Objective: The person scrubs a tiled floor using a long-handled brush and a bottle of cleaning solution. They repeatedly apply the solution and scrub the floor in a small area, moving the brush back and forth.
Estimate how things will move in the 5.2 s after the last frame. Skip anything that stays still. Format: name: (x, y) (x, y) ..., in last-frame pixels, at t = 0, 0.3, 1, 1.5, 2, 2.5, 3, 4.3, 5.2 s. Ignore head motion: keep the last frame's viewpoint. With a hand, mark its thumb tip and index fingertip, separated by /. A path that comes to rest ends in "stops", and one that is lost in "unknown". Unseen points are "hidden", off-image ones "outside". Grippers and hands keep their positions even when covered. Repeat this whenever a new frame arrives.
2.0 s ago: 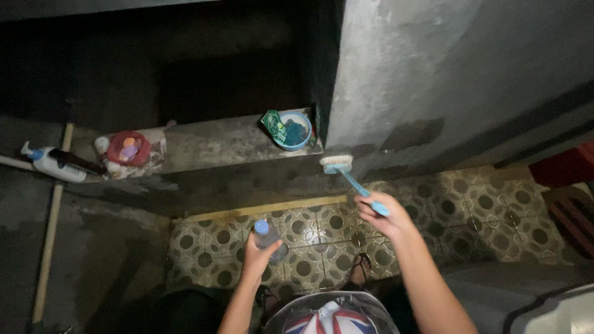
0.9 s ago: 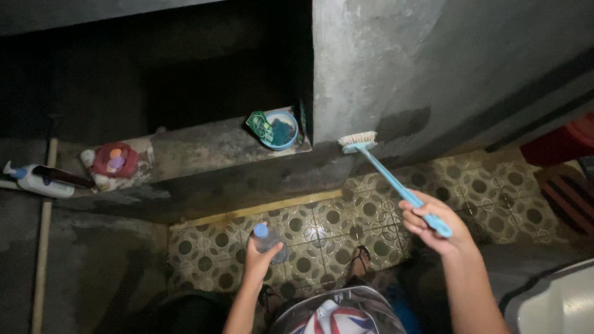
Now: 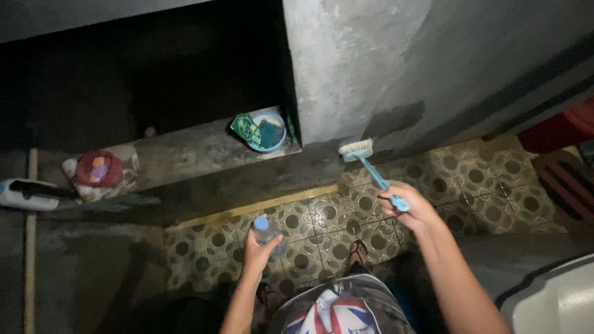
light blue long-handled scrub brush: (376, 176) (390, 183) (393, 180) (381, 180) (360, 185) (355, 187) (367, 193) (374, 179) (374, 185)
clear plastic bottle with blue cap: (267, 235) (273, 227) (252, 241) (280, 227) (269, 232) (267, 237) (271, 236) stops
left hand: (280, 238)/(265, 218) (285, 230)/(269, 209) (265, 243)/(249, 225) (293, 230)/(279, 210) (281, 236)/(266, 218) (278, 240)/(263, 223) (284, 239)/(267, 221) (289, 236)/(274, 214) (287, 238)/(272, 216)
right hand: (379, 190)/(374, 186) (403, 211)/(391, 192) (414, 205)/(401, 193) (395, 200)/(387, 192) (370, 198)/(364, 196) (367, 203)/(358, 199) (385, 219)/(368, 200) (392, 190)/(382, 192) (381, 203)/(373, 195)

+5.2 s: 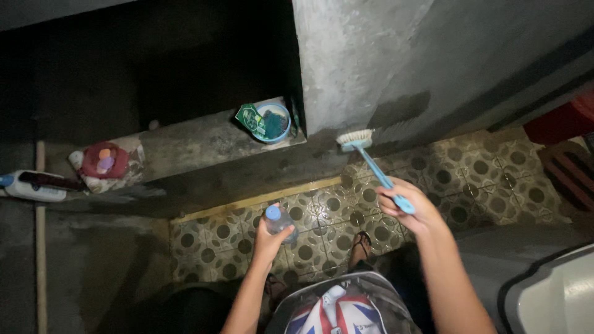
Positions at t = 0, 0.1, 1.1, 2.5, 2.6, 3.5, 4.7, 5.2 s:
light blue long-handled scrub brush: (379, 173) (385, 178) (360, 173) (361, 178) (382, 178) (390, 172) (373, 188) (371, 177)
clear plastic bottle with blue cap: (279, 225) (277, 223) (272, 227) (260, 228) (261, 226) (286, 219) (291, 215) (324, 200)
left hand: (292, 227)/(277, 206) (291, 227)/(276, 206) (286, 230)/(271, 208) (273, 229)/(257, 210) (274, 227)/(258, 209) (299, 221)/(283, 201) (305, 221)/(291, 199) (339, 205)/(321, 184)
right hand: (386, 192)/(378, 183) (398, 199)/(385, 184) (372, 188)/(364, 186) (377, 199)/(361, 187) (399, 203)/(385, 189) (405, 194)/(392, 180) (390, 211)/(382, 209) (380, 190)/(382, 192)

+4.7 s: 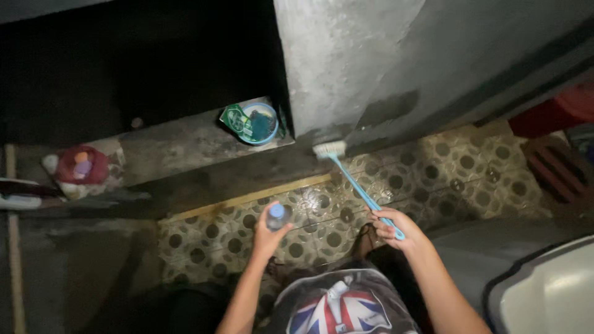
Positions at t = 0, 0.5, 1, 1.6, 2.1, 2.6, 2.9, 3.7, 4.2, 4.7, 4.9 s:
light blue long-handled scrub brush: (360, 191) (358, 179) (376, 177) (376, 183) (386, 184) (365, 187) (379, 190) (375, 184) (401, 185) stops
clear plastic bottle with blue cap: (278, 219) (311, 203) (296, 214) (297, 216) (294, 220) (296, 222) (292, 221) (307, 223) (304, 220) (305, 227) (305, 227)
left hand: (291, 225)/(278, 202) (325, 209)/(308, 187) (307, 223)/(294, 202) (312, 222)/(296, 202) (309, 225)/(289, 208) (312, 226)/(294, 206) (307, 225)/(291, 205) (321, 230)/(304, 211) (317, 227)/(301, 205) (318, 231)/(301, 211) (319, 234)/(302, 212)
right hand: (377, 214)/(369, 212) (367, 193)/(369, 195) (380, 196)/(379, 196) (388, 205)/(384, 204) (402, 206)/(395, 204) (371, 203)/(369, 202) (391, 210)/(385, 209) (379, 205)/(375, 202) (411, 214)/(404, 208) (419, 218)/(412, 211) (415, 213)/(409, 208)

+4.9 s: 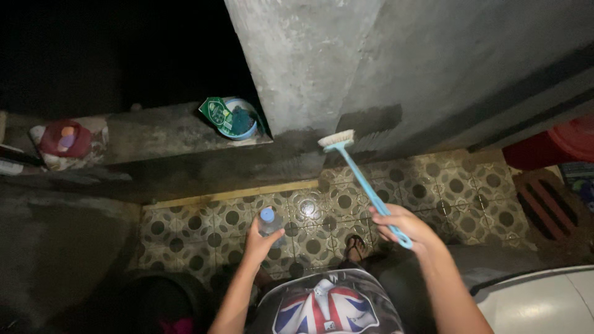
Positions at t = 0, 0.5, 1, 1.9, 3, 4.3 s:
light blue long-handled scrub brush: (369, 192) (377, 194) (370, 186) (385, 190) (376, 192) (333, 188)
clear plastic bottle with blue cap: (270, 224) (271, 225) (273, 224) (284, 215) (287, 217) (248, 219)
left hand: (282, 231)/(269, 209) (283, 232)/(271, 209) (286, 230)/(274, 207) (295, 223)/(285, 199) (299, 226)/(288, 201) (260, 226)/(248, 205)
right hand: (375, 219)/(371, 214) (386, 227)/(379, 218) (377, 215)/(373, 208) (394, 223)/(387, 211) (385, 223)/(377, 215) (335, 206)/(333, 204)

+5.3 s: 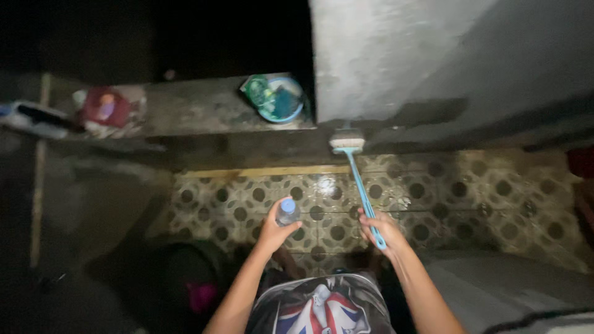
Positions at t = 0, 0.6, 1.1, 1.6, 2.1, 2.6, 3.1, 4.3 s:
light blue long-handled scrub brush: (364, 196) (361, 200) (370, 199) (371, 189) (395, 194) (409, 196) (379, 188) (378, 187)
clear plastic bottle with blue cap: (288, 214) (292, 214) (300, 208) (303, 215) (305, 214) (308, 211) (308, 215) (320, 205)
left hand: (300, 223)/(290, 199) (305, 222)/(291, 198) (311, 218)/(300, 192) (314, 225)/(300, 201) (317, 223)/(305, 199) (320, 223)/(311, 198) (319, 224)/(309, 200) (329, 216)/(319, 190)
right hand: (363, 219)/(360, 212) (365, 229)/(359, 219) (368, 226)/(363, 216) (364, 209)/(365, 205) (392, 220)/(388, 213) (413, 233)/(405, 221) (377, 206)/(374, 202) (372, 203)/(371, 204)

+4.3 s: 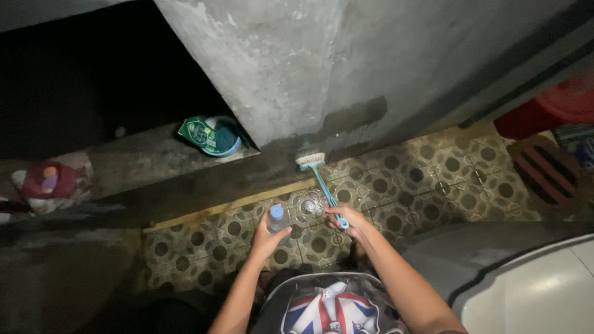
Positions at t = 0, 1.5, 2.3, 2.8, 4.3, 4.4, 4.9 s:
light blue long-handled scrub brush: (327, 192) (335, 194) (351, 194) (340, 198) (319, 195) (318, 197) (322, 201)
clear plastic bottle with blue cap: (278, 223) (262, 233) (263, 232) (275, 224) (268, 236) (263, 241) (258, 245)
left hand: (289, 230)/(275, 209) (274, 238)/(259, 218) (277, 238)/(261, 218) (285, 224)/(271, 213) (280, 237)/(263, 227) (276, 240)/(256, 232) (272, 246)/(255, 232)
right hand: (324, 208)/(325, 209) (343, 218)/(339, 216) (366, 222)/(359, 216) (352, 226)/(346, 220) (319, 215)/(318, 213) (318, 216)/(318, 213) (325, 217)/(325, 217)

